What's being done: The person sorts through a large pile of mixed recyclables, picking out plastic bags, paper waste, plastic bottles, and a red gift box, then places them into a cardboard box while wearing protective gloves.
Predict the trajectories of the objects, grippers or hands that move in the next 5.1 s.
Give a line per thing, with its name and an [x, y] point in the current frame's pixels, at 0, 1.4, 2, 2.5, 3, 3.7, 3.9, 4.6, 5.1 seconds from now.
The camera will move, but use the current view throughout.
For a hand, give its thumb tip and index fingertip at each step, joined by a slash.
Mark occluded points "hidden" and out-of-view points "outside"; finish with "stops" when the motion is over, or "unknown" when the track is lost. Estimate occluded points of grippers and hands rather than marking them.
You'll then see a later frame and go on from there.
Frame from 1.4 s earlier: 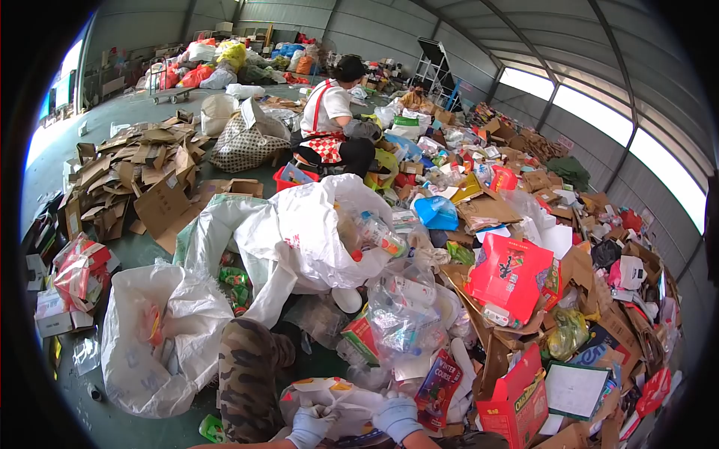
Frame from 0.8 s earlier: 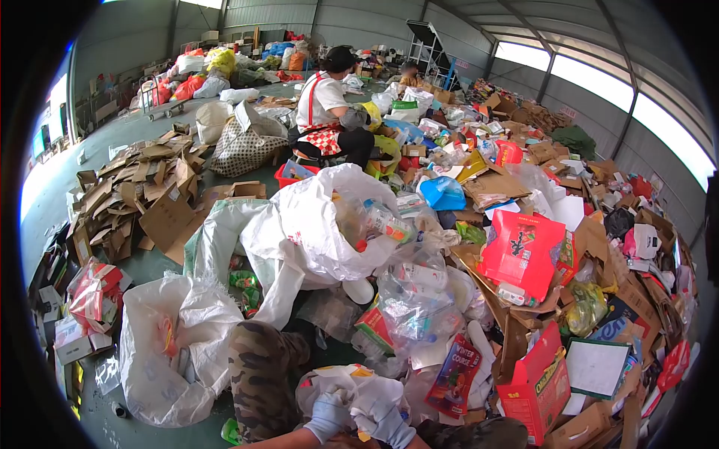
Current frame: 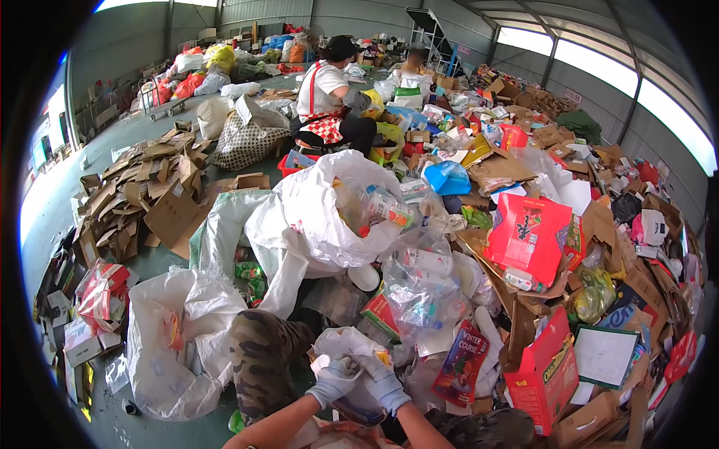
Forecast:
left hand: [361, 372]/[354, 364] [363, 365]/[366, 360] [363, 363]/[363, 362] [361, 354]/[365, 359] [364, 360]/[370, 356] [358, 366]/[356, 365] [374, 374]/[380, 369] [340, 393]/[342, 392] [339, 399]/[340, 400]
right hand: [363, 372]/[356, 358] [371, 371]/[371, 361] [368, 371]/[366, 361] [368, 368]/[371, 359] [368, 366]/[371, 361] [368, 375]/[364, 366] [363, 378]/[361, 369] [331, 399]/[333, 374] [332, 406]/[333, 383]

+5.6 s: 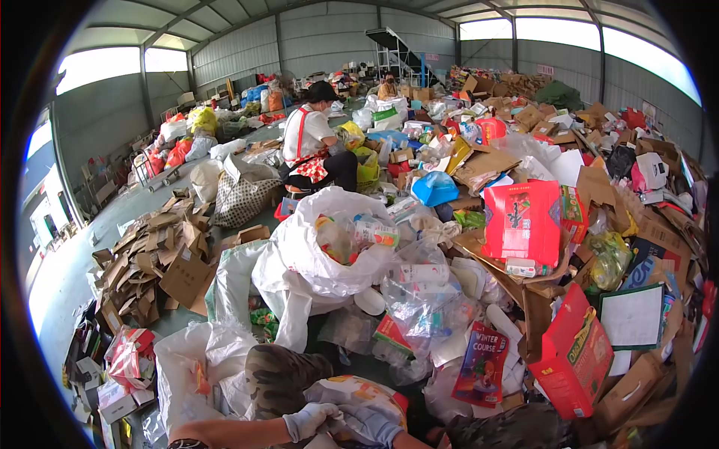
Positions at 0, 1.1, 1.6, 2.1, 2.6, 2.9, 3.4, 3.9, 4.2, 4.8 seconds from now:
white and red KFC paper bag: [357, 406] [368, 404] [365, 410] [368, 405] [371, 396] [375, 397] [334, 333] [93, 281] hidden hidden
left hand: [337, 413]/[340, 415] [362, 426]/[367, 423] [361, 414]/[365, 416] [366, 402]/[368, 406] [368, 393]/[362, 374] [381, 377]/[378, 373] [280, 290]/[283, 303] [112, 273]/[117, 273] [309, 285]/[317, 288] [460, 323]/[460, 331]
right hand: [345, 421]/[338, 409] [353, 428]/[352, 410] [350, 427]/[347, 405] [358, 412]/[352, 389] [426, 387]/[419, 384] [418, 408]/[414, 401] [486, 327]/[484, 321] [560, 395]/[554, 396] outside [545, 345]/[567, 328]

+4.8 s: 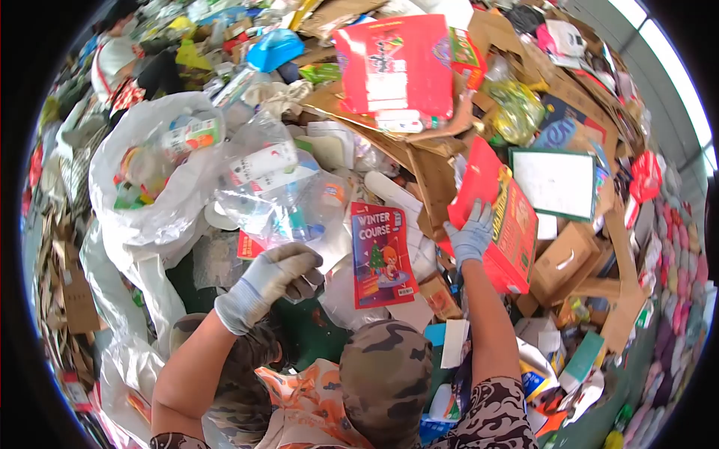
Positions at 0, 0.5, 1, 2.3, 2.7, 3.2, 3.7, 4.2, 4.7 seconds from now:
red gift box with gold handle: [497, 216] [506, 237] [426, 266] [311, 338] [283, 360] [315, 381] [299, 375] [276, 379] [295, 389]
flattened brown carton with white label: [436, 185] [446, 192] [327, 186] hidden hidden hidden hidden hidden hidden
flattened carton with red tape and label: hidden hidden hidden [334, 273] [304, 274] [311, 261] [73, 111] hidden hidden
folded brown cardboard box: hidden hidden hidden hidden [306, 345] [305, 355] [312, 345] [294, 348] [320, 355]
left hand: [310, 256]/[318, 262] [325, 280]/[324, 271] [242, 220]/[234, 192] unknown
right hand: [455, 225]/[482, 203] [556, 203]/[565, 210] [588, 203]/[598, 181] [476, 265]/[469, 252] [438, 278]/[442, 261] [438, 301]/[440, 285] [446, 308]/[446, 295] [412, 307]/[410, 289] [409, 333]/[415, 319]

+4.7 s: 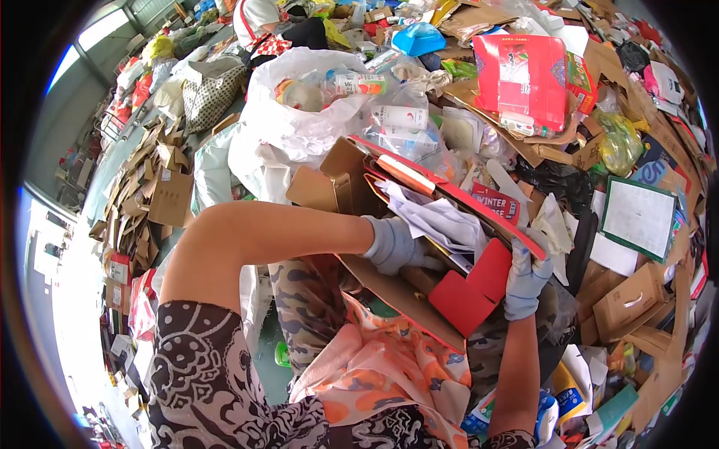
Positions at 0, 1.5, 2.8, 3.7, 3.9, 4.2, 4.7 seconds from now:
red gift box with gold handle: [427, 241] [407, 230] [419, 225] [417, 232] [412, 233] [444, 212] [445, 218]
folded brown cardboard box: [421, 275] [450, 258] [401, 30] [119, 279] stops
clear plastic bag with peach label: hidden hidden [481, 195] [489, 197] [417, 99] [275, 212] [346, 306]
left hand: [417, 271]/[453, 260] [387, 265]/[423, 236] [305, 105]/[323, 105] [466, 218]/[483, 147] [349, 69]/[360, 60] [221, 199]/[239, 179] [379, 324]/[382, 318]
right hand: [516, 241]/[522, 232] [501, 236]/[501, 227] [509, 218]/[511, 205] [507, 228]/[515, 212] [507, 235]/[506, 223] [544, 197]/[541, 190] [545, 188]/[544, 189]

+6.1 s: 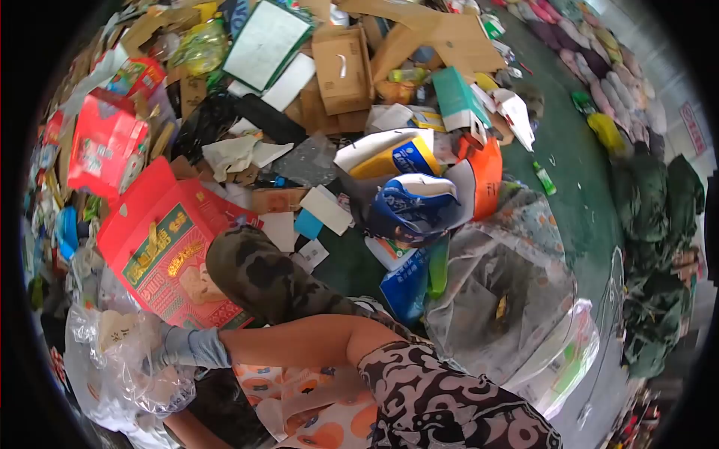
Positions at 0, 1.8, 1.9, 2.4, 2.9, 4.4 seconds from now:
red gift box with gold handle: [171, 249] [171, 249] [171, 249] [226, 252] [213, 251] [232, 239]
clear plastic bag with peach label: [129, 359] [179, 212] [200, 202] [506, 343] hidden hidden
left hand: [131, 363]/[129, 351] [118, 255]/[136, 232] [138, 239]/[153, 220] [196, 238]/[204, 235] [226, 258]/[230, 260] [273, 305]/[264, 309]
right hand: [143, 360]/[134, 325] [204, 209]/[198, 192] [239, 205]/[231, 185] [527, 314]/[511, 305] [570, 377]/[573, 372] [465, 167]/[464, 159]

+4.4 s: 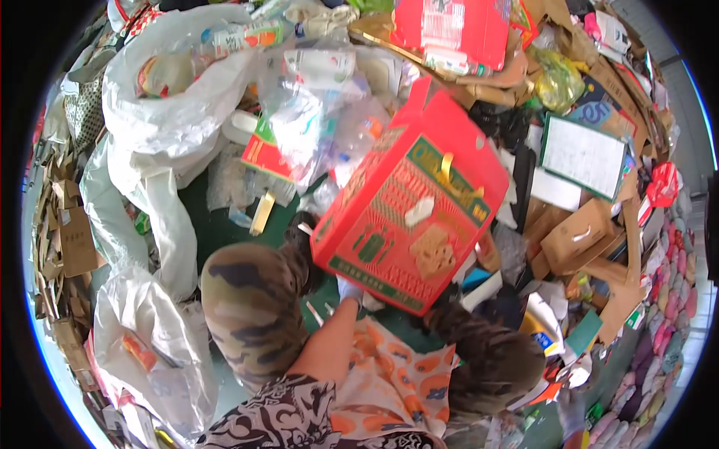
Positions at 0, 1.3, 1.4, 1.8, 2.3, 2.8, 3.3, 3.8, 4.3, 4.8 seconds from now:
red gift box with gold handle: [410, 202] [356, 238] [357, 239] [355, 229] [390, 203] [450, 191] [455, 203] [442, 173] [432, 192] [399, 226]
left hand: [360, 271]/[348, 259] [282, 316]/[287, 304] [282, 316]/[284, 306] [296, 274]/[317, 262] [318, 231]/[330, 229] [382, 213]/[377, 215] [395, 333]/[387, 329] [369, 320]/[365, 317] [374, 307]/[370, 302] [370, 330]/[365, 316]
right hand: [555, 399]/[558, 394] [428, 325]/[410, 287] [418, 314]/[402, 284] [387, 311]/[363, 275] [430, 307]/[405, 244] [468, 301]/[463, 256] [458, 249]/[467, 205] [449, 246]/[457, 200] [434, 256]/[445, 206] [404, 321]/[414, 253]

